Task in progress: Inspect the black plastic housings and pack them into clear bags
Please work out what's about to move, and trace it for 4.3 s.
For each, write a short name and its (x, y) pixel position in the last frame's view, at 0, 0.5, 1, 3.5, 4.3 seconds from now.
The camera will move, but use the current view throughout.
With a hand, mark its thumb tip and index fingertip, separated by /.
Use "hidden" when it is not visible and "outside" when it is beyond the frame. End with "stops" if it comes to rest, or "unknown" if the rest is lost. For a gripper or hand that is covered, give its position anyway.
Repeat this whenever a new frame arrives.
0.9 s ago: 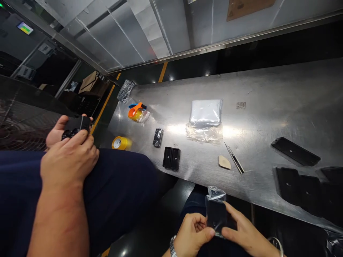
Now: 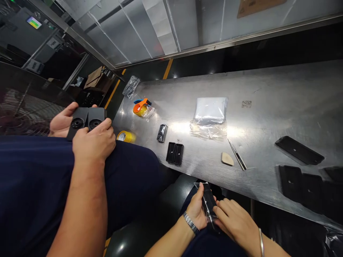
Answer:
black plastic housing: (210, 210) (208, 208) (207, 204) (225, 217) (220, 211)
clear plastic bag: (207, 202) (205, 201) (206, 199) (222, 207) (220, 210)
left hand: (200, 181)/(212, 192) (201, 181)/(203, 193) (202, 183)/(198, 185) unknown
right hand: (216, 215)/(214, 215) (221, 216)/(211, 209) (221, 218)/(215, 203) (237, 220)/(236, 227) (226, 232)/(231, 240)

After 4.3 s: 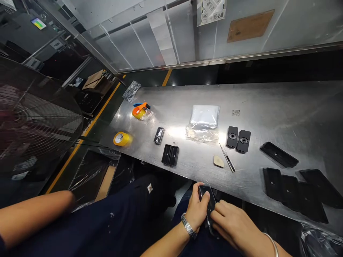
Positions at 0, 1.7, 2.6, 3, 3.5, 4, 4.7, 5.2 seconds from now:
black plastic housing: (209, 203) (219, 221) (218, 226) (211, 224) (210, 217) (206, 207) (193, 194) (191, 171)
clear plastic bag: (208, 202) (213, 206) (213, 214) (212, 222) (211, 216) (207, 204) (195, 193) hidden
left hand: (209, 191)/(203, 184) (210, 222)/(212, 224) (210, 222)/(209, 221) (204, 218)/(204, 215) (200, 211)/(205, 212) (196, 202)/(199, 205) (188, 194)/(184, 198) (190, 179)/(193, 176)
right hand: (213, 219)/(217, 227) (232, 220)/(224, 218) (220, 220)/(210, 213) (219, 219)/(206, 211) (223, 213)/(208, 206) (219, 207)/(205, 194) (193, 188)/(195, 192) (197, 171)/(195, 167)

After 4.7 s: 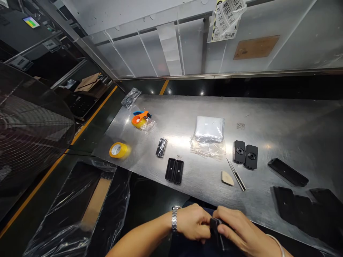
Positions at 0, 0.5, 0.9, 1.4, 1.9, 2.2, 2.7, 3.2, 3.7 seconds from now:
black plastic housing: (218, 234) (210, 201) (210, 201) (196, 189) (190, 175) (192, 181) (201, 192) (201, 203) (209, 196)
clear plastic bag: (218, 231) hidden hidden hidden hidden (192, 179) (202, 192) (204, 192) (207, 192)
left hand: (209, 232)/(206, 238) (211, 213)/(213, 207) (206, 205)/(210, 207) (181, 182)/(184, 186) unknown
right hand: (218, 227)/(218, 230) (217, 200)/(212, 194) (212, 210)/(208, 191) (208, 210)/(201, 203) (190, 182)/(193, 172) (194, 187)/(191, 176) (208, 200)/(201, 179) (207, 224)/(200, 191) (209, 209)/(207, 181)

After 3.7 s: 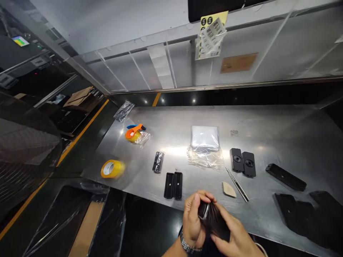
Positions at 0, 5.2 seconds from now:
black plastic housing: (214, 220) (262, 226)
left hand: (197, 193)/(209, 202) (231, 189)/(260, 199)
right hand: (215, 233)/(209, 199) (283, 210)/(269, 203)

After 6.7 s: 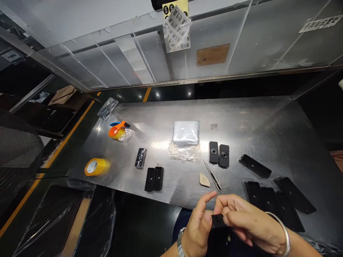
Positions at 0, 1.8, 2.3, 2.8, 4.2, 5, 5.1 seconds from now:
black plastic housing: (218, 223) (199, 212) (202, 215) (198, 215) (192, 206) stops
left hand: (205, 209)/(212, 193) (179, 180)/(199, 178) unknown
right hand: (219, 215)/(215, 213) (205, 236)/(196, 234) (200, 192)/(201, 192) (197, 194)/(192, 190) (195, 235)/(195, 208) (198, 211)/(194, 189) (197, 210)/(193, 189)

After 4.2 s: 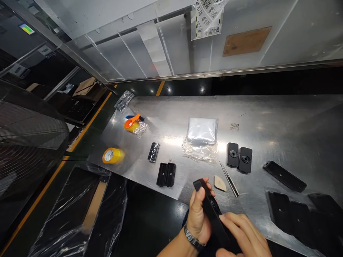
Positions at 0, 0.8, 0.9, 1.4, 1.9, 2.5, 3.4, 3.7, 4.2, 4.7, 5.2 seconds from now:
black plastic housing: (214, 214) (215, 214) (215, 215) (211, 202) (204, 199) (202, 194) (201, 182) stops
clear plastic bag: hidden hidden hidden hidden hidden hidden hidden (196, 158) (197, 161) (196, 172) (199, 183)
left hand: (202, 186)/(205, 180) (226, 233)/(219, 192) (224, 232)/(218, 193) (194, 190)/(192, 172) (186, 176)/(194, 174) (187, 174)/(193, 168) (192, 163)/(190, 160) (191, 154)/(192, 158) (193, 155)/(191, 159) (188, 171)/(186, 171) (190, 179)/(186, 181)
right hand: (221, 249)/(221, 218) (220, 220)/(217, 195) (219, 218)/(215, 195) (219, 215)/(229, 194) (216, 219)/(224, 207) (204, 212)/(208, 189) (200, 163)/(201, 163) (199, 160)/(200, 160) (199, 161)/(200, 163) (206, 162)/(203, 163) (206, 178)/(210, 185)

